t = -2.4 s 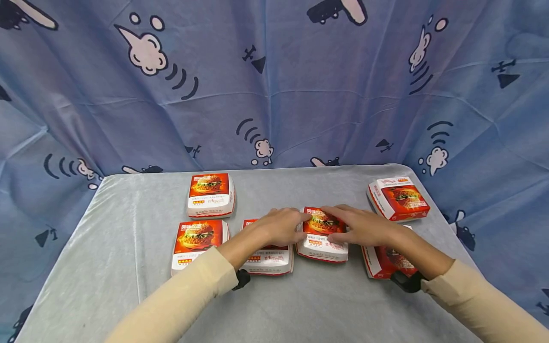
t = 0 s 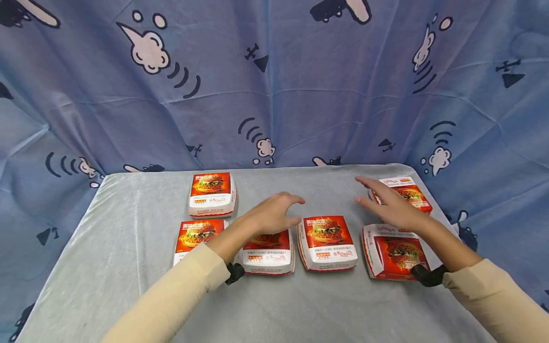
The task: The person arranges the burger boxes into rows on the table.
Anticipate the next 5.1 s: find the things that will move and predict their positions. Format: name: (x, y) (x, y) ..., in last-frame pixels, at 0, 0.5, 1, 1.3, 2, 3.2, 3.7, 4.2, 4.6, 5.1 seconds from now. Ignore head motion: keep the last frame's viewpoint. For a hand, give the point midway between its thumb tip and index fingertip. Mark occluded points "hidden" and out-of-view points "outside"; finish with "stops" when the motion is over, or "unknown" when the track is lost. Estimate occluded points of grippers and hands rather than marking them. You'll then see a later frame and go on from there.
red and white burger box: (405, 196) (397, 200) (398, 199) (398, 199) (383, 197) (339, 192) (321, 192) (306, 192) (296, 193) (290, 194)
left hand: (312, 210) (295, 192) (281, 184) (278, 181) (277, 181) (280, 183) (284, 185) unknown
right hand: (363, 188) (397, 178) (412, 183) (414, 184) (398, 183) (347, 180) (329, 178) (314, 178) (303, 179) (296, 180)

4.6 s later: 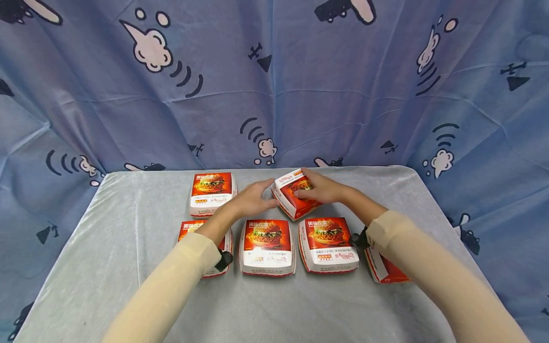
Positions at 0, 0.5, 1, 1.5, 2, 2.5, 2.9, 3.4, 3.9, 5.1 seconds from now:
red and white burger box: (298, 194) (292, 195) (291, 194) (292, 192) (289, 192) (287, 192) (288, 191) (288, 192) (286, 192) (279, 192)
right hand: (305, 180) (298, 181) (303, 178) (306, 187) (305, 187) (306, 184) (307, 185) (307, 187) (304, 187) (295, 187)

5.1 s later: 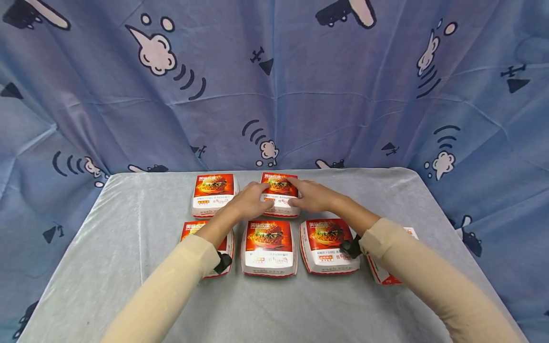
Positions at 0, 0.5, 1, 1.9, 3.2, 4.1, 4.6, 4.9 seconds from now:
red and white burger box: (395, 258) (395, 258) (395, 258) (395, 258) (398, 254) (394, 233) (381, 218) (374, 210)
left hand: (281, 193) (276, 192) (274, 192) (277, 181) (289, 189) (304, 190) stops
right hand: (296, 189) (291, 187) (289, 187) (350, 181) (401, 227) (402, 211) (391, 198) (384, 191)

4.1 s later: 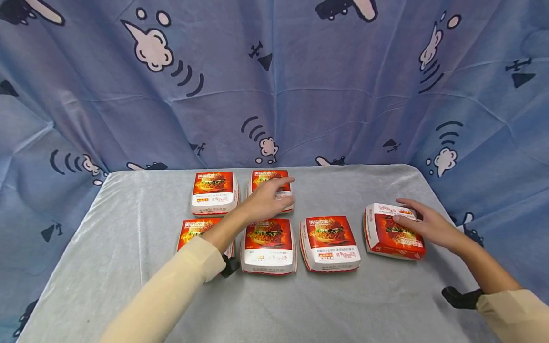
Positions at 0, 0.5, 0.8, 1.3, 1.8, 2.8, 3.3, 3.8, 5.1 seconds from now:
red and white burger box: (395, 232) (382, 216) (374, 208) (362, 199) (348, 194) (333, 191) (331, 191) (330, 191) (324, 189)
left hand: (304, 188) (308, 190) (307, 191) (312, 191) (317, 192) (328, 198) (330, 198) (331, 202) (336, 204)
right hand: (403, 209) (392, 195) (385, 189) (373, 180) (361, 177) (347, 172) (347, 177) (344, 176) (343, 180)

